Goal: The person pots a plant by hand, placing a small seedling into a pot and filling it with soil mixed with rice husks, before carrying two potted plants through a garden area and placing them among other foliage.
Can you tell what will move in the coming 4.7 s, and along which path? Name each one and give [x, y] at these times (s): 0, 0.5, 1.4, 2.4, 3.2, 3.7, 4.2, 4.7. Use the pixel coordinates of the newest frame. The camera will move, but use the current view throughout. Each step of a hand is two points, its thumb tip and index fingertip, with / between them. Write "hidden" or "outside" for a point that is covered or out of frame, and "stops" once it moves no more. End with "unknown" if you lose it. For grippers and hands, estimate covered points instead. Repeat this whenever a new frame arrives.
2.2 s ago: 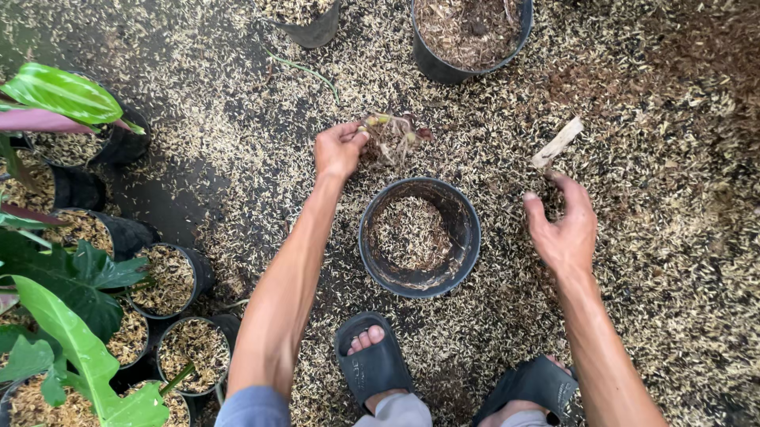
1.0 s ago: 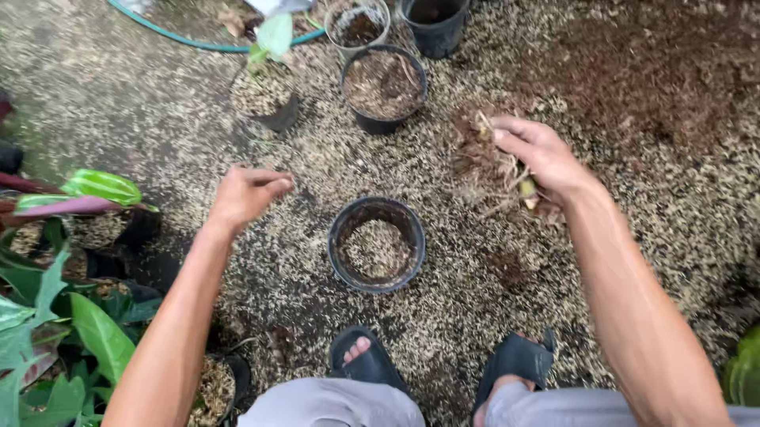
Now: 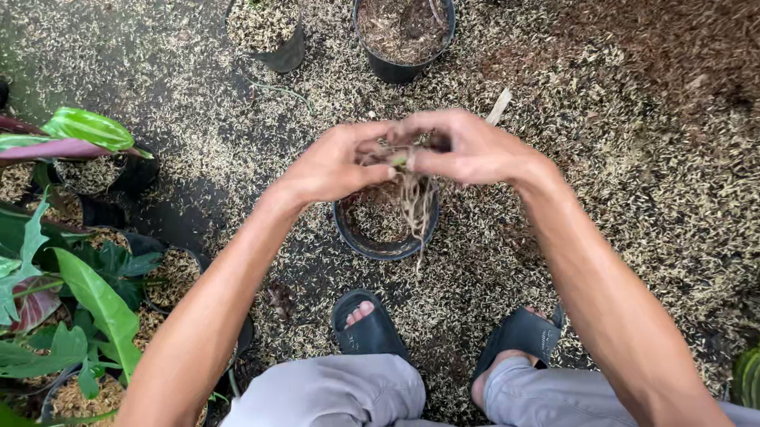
small seedling with bare roots: [404, 168] [278, 202] [248, 221] [254, 216] [309, 204] [267, 214] [282, 216] [295, 192]
black plastic pot: [382, 216] [382, 216] [382, 216] [382, 216] [386, 211] [382, 210] [537, 160] [574, 95]
left hand: [392, 172]/[405, 123] [286, 219]/[282, 206] [273, 232]/[267, 225] [277, 227]/[272, 219] [327, 225]/[313, 220] [295, 226]/[281, 220] [307, 230]/[289, 218] [316, 213]/[305, 205]
right hand: [415, 161]/[404, 148] [552, 185]/[611, 168] [414, 193]/[417, 160] [382, 269]/[378, 223] [397, 271]/[378, 239] [380, 261]/[368, 247] [605, 134]/[565, 127] [653, 79]/[626, 90]

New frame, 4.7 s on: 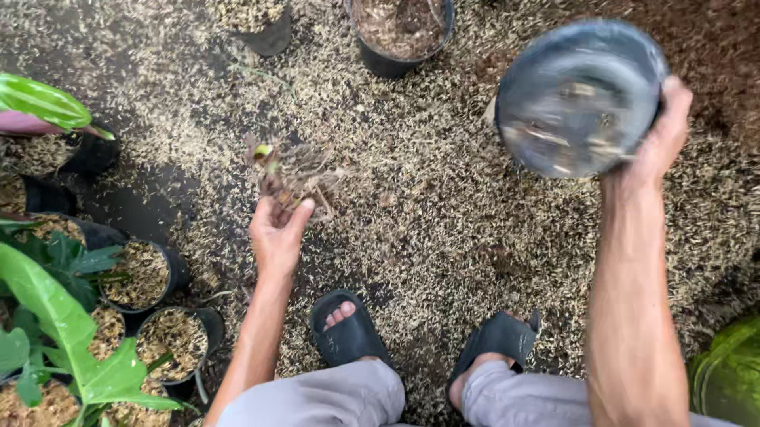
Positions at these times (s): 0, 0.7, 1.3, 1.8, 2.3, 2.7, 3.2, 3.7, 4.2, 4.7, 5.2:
small seedling with bare roots: [285, 181] [331, 115] [350, 109] [345, 99] [259, 169] [278, 185] [297, 220] [289, 247] [295, 239] [298, 228] [283, 240]
black plastic pot: [579, 100] outside outside outside hidden hidden hidden hidden hidden hidden hidden
dirty white plastic pot: hidden outside outside outside [377, 209] [367, 229] stops
left hand: [307, 205]/[295, 195] [337, 131]/[330, 125] [353, 118]/[346, 120] [350, 109]/[339, 109] [275, 185]/[265, 187] [305, 203]/[293, 202] [308, 245]/[305, 230] [297, 259]/[291, 247] [301, 259]/[286, 238] [307, 249]/[294, 230] [288, 263]/[279, 247]
right hand: [658, 89]/[630, 98] outside outside outside [433, 230]/[411, 215] [416, 263]/[400, 233] [479, 245]/[468, 199] [438, 209]/[437, 179] [364, 226]/[354, 189] [484, 213]/[488, 165] [425, 240]/[409, 231]

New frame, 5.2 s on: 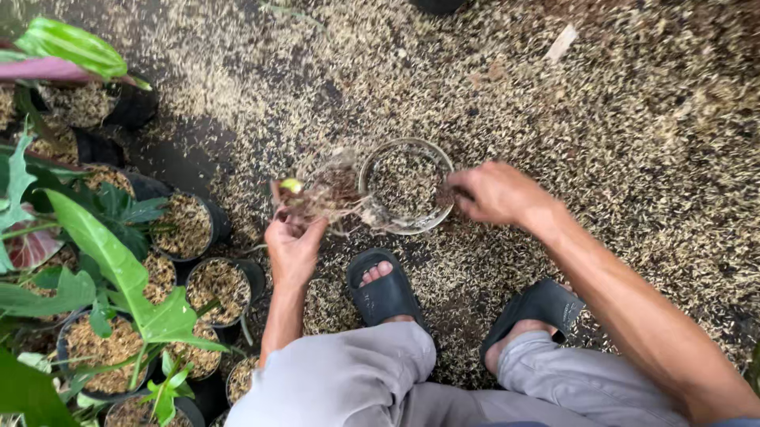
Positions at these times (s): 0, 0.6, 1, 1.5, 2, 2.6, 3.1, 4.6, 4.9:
small seedling with bare roots: [316, 197] [403, 184] [424, 187] [419, 203] [357, 208] [401, 179] [404, 181] [408, 188] [408, 180]
left hand: [321, 220]/[312, 204] [392, 203]/[385, 186] [392, 207]/[384, 187] [393, 231]/[386, 214] [367, 241]/[354, 224] [388, 213]/[376, 193] [387, 221]/[374, 202] [398, 224]/[386, 189] [398, 207]/[391, 185]
right hand: [464, 201]/[447, 191] [503, 167]/[528, 92] [514, 185]/[527, 121] [474, 152]/[457, 119] [408, 188]/[397, 189] [466, 166]/[440, 144] [450, 190]/[441, 190] [420, 189]/[414, 179] [429, 181]/[414, 165]

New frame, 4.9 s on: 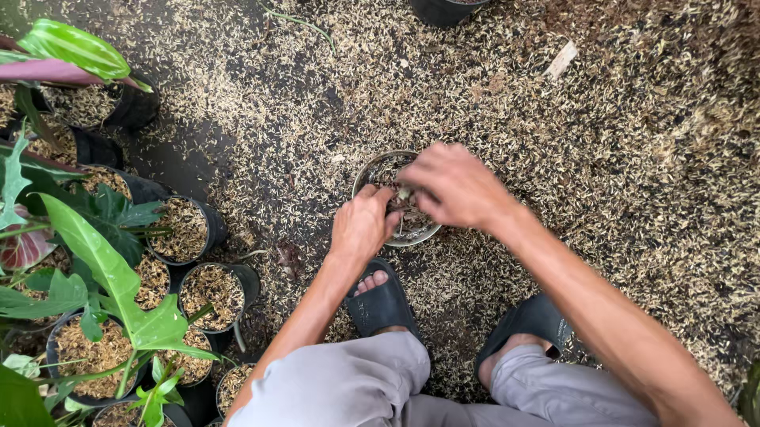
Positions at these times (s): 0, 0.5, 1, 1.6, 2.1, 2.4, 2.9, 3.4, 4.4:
small seedling with bare roots: [404, 198] [401, 199] [397, 202] [417, 165] stops
dirty white plastic pot: [399, 198] [399, 198] [399, 198] [399, 198] [399, 198] [399, 198] [399, 198] [416, 181] [413, 177]
left hand: [396, 216]/[389, 194] [386, 223]/[383, 204] [384, 222]/[380, 203] [383, 225]/[382, 206] [388, 222]/[383, 205] [389, 219]/[388, 198] [364, 205]/[351, 162] [377, 194]/[366, 159] [405, 193]/[406, 178]
right hand: [428, 192]/[414, 176] [516, 198]/[528, 147] [434, 189]/[458, 150] [430, 213]/[431, 185] [434, 223]/[446, 211] [432, 214]/[443, 216] [484, 239]/[511, 158] [505, 181]/[536, 140] [447, 165]/[440, 127]

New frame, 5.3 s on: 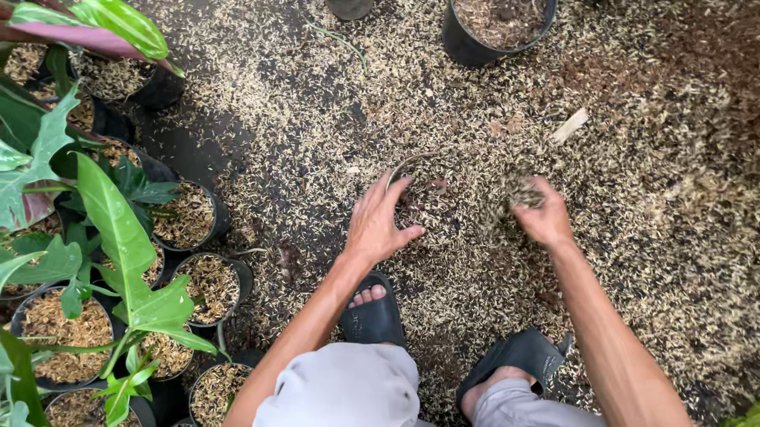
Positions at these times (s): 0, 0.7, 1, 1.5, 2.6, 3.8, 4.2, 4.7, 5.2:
left hand: [422, 234]/[407, 178] [415, 219]/[399, 194] [419, 211]/[401, 185] [423, 229]/[396, 207] [415, 230]/[396, 195] [417, 213]/[401, 186] [363, 189]/[365, 179] [394, 212]/[384, 171] [430, 211]/[421, 185]
right hand: [514, 207]/[515, 182] [461, 170]/[440, 156] [471, 187]/[459, 172] [469, 210]/[471, 195] [464, 249]/[455, 233] [461, 221]/[457, 200] [504, 206]/[509, 191] [469, 257]/[506, 227] [497, 227]/[514, 210]

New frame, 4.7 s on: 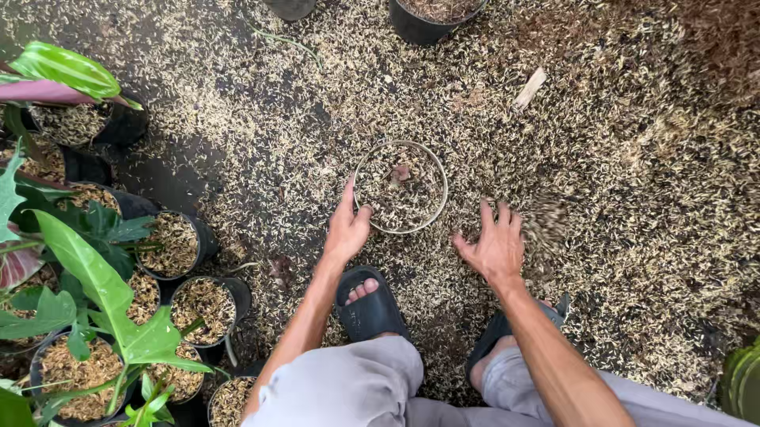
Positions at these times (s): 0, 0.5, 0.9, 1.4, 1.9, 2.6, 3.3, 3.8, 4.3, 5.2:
left hand: [368, 205]/[352, 167] [401, 199]/[389, 175] [398, 201]/[389, 178] [398, 207]/[388, 183] [397, 203]/[383, 163] [389, 200]/[375, 167] [388, 176]/[374, 154] [354, 192]/[345, 164] [376, 225]/[353, 207] [371, 210]/[351, 176]
right hand: [452, 235]/[485, 200] [476, 201]/[491, 181] [438, 181]/[449, 148] [433, 167]/[408, 148] [464, 177]/[462, 175] [427, 201]/[433, 173] [440, 192]/[438, 161] [461, 205]/[450, 185] [485, 228]/[504, 201] [583, 182]/[615, 177]

